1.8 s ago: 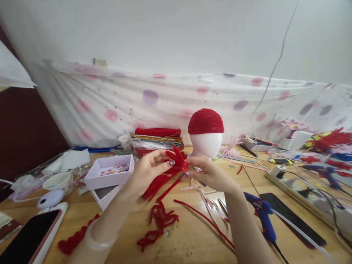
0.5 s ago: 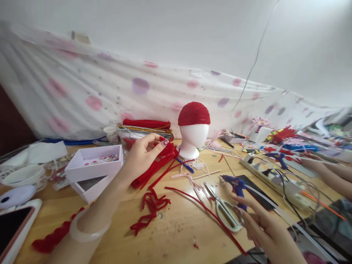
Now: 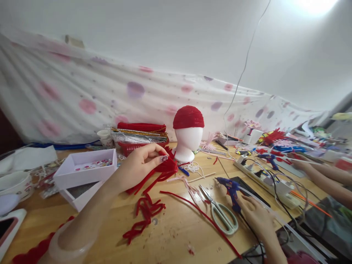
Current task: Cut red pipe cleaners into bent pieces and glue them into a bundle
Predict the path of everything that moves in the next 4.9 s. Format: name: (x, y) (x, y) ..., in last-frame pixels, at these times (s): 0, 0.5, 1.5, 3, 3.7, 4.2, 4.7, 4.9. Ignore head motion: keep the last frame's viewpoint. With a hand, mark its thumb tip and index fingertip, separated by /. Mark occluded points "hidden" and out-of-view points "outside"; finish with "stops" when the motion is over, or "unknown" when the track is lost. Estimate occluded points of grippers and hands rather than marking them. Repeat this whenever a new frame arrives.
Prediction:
red pipe cleaner bundle: (167, 164) (165, 168) (170, 188) (170, 186) (168, 184) (160, 172) (156, 169) (156, 165)
blue hot glue gun: (232, 190) (238, 185) (225, 205) (225, 209) (223, 207) (234, 184) (233, 188) (233, 188)
left hand: (168, 156)/(167, 158) (169, 159)/(167, 157) (177, 174)/(178, 171) (172, 171)/(171, 165) (172, 171)/(168, 165) (161, 159)/(158, 154) (157, 153)/(155, 148) (157, 152)/(156, 147)
right hand: (237, 196)/(239, 198) (231, 189)/(231, 192) (226, 203)/(205, 213) (219, 205)/(206, 215) (216, 204)/(206, 219) (225, 179)/(221, 187) (231, 198)/(238, 203) (201, 212)/(201, 210)

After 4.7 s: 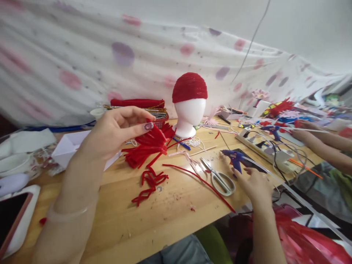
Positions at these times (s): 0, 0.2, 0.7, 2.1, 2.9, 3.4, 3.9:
red pipe cleaner bundle: (155, 141) (154, 137) (156, 142) (157, 142) (159, 146) (158, 147) (162, 145)
bent red pipe cleaner piece: hidden hidden hidden (189, 129) (177, 137) (173, 136) (172, 137)
left hand: (154, 123)/(151, 118) (154, 123)/(152, 117) (158, 128)/(157, 123) (161, 131)/(159, 121) (164, 131)/(161, 122) (165, 131)/(161, 124) (165, 132)/(162, 127)
right hand: (232, 167)/(238, 171) (203, 179)/(203, 178) (160, 191)/(155, 201) (188, 120)/(184, 119) (171, 128)/(178, 123) (168, 128)/(178, 123) (168, 129)/(176, 125)

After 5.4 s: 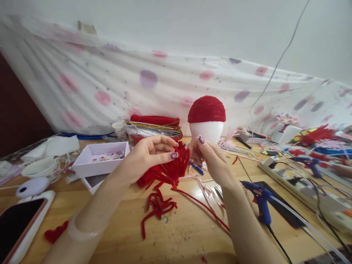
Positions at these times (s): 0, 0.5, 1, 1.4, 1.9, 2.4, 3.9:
red pipe cleaner bundle: (175, 166) (176, 171) (175, 167) (175, 163) (178, 155) (179, 148) (182, 152)
left hand: (180, 157)/(176, 147) (183, 160)/(179, 150) (181, 153)/(176, 141) (180, 146)/(173, 137) (178, 155)/(174, 152) (178, 145)/(173, 140) (180, 148)/(175, 147)
right hand: (197, 137)/(192, 158) (183, 152)/(189, 165) (183, 159)/(182, 153) (182, 157)/(184, 156) (187, 149)/(190, 150) (192, 142)/(194, 142) (194, 149)/(194, 155)

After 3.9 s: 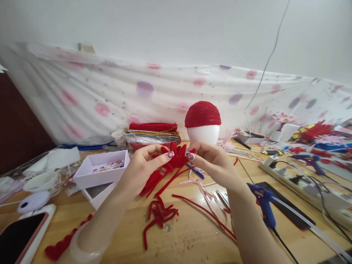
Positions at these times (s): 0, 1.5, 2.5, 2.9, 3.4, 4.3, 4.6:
red pipe cleaner bundle: (177, 158) (176, 166) (176, 164) (177, 163) (175, 157) (171, 155) (172, 152)
left hand: (175, 154)/(171, 153) (180, 161)/(177, 160) (180, 158)/(175, 159) (180, 157)/(174, 159) (177, 152)/(171, 154) (169, 148)/(167, 146) (166, 143)/(164, 142)
right hand: (188, 154)/(190, 160) (193, 146)/(199, 163) (188, 146)/(195, 164) (190, 146)/(196, 164) (198, 138)/(193, 152) (179, 177)/(179, 159) (176, 167)/(178, 159)

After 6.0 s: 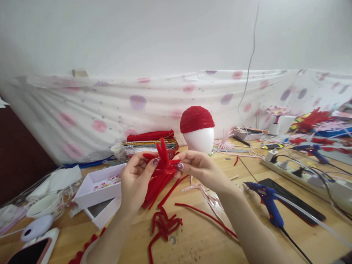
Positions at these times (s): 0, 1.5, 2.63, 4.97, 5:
red pipe cleaner bundle: (164, 162) (154, 172) hidden (159, 167) (159, 167)
left hand: (157, 157)/(155, 156) (141, 147)/(147, 168) unknown
right hand: (175, 166)/(173, 163) (173, 171)/(168, 164) (187, 153)/(191, 162) (221, 163)/(231, 179) (221, 163)/(231, 179)

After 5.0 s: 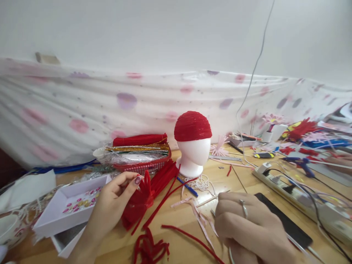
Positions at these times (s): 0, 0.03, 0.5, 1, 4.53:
red pipe cleaner bundle: (144, 195) (144, 195) (148, 189) (163, 209) outside
blue hot glue gun: (261, 224) (261, 224) (261, 224) (261, 224) outside
left hand: (141, 177)/(141, 180) (141, 176)/(141, 180) (145, 179)/(146, 177) (161, 212)/(161, 193) outside/(167, 239)
right hand: (223, 220)/(239, 258) (223, 220)/(239, 258) (240, 263)/outside (254, 224)/(260, 227) outside

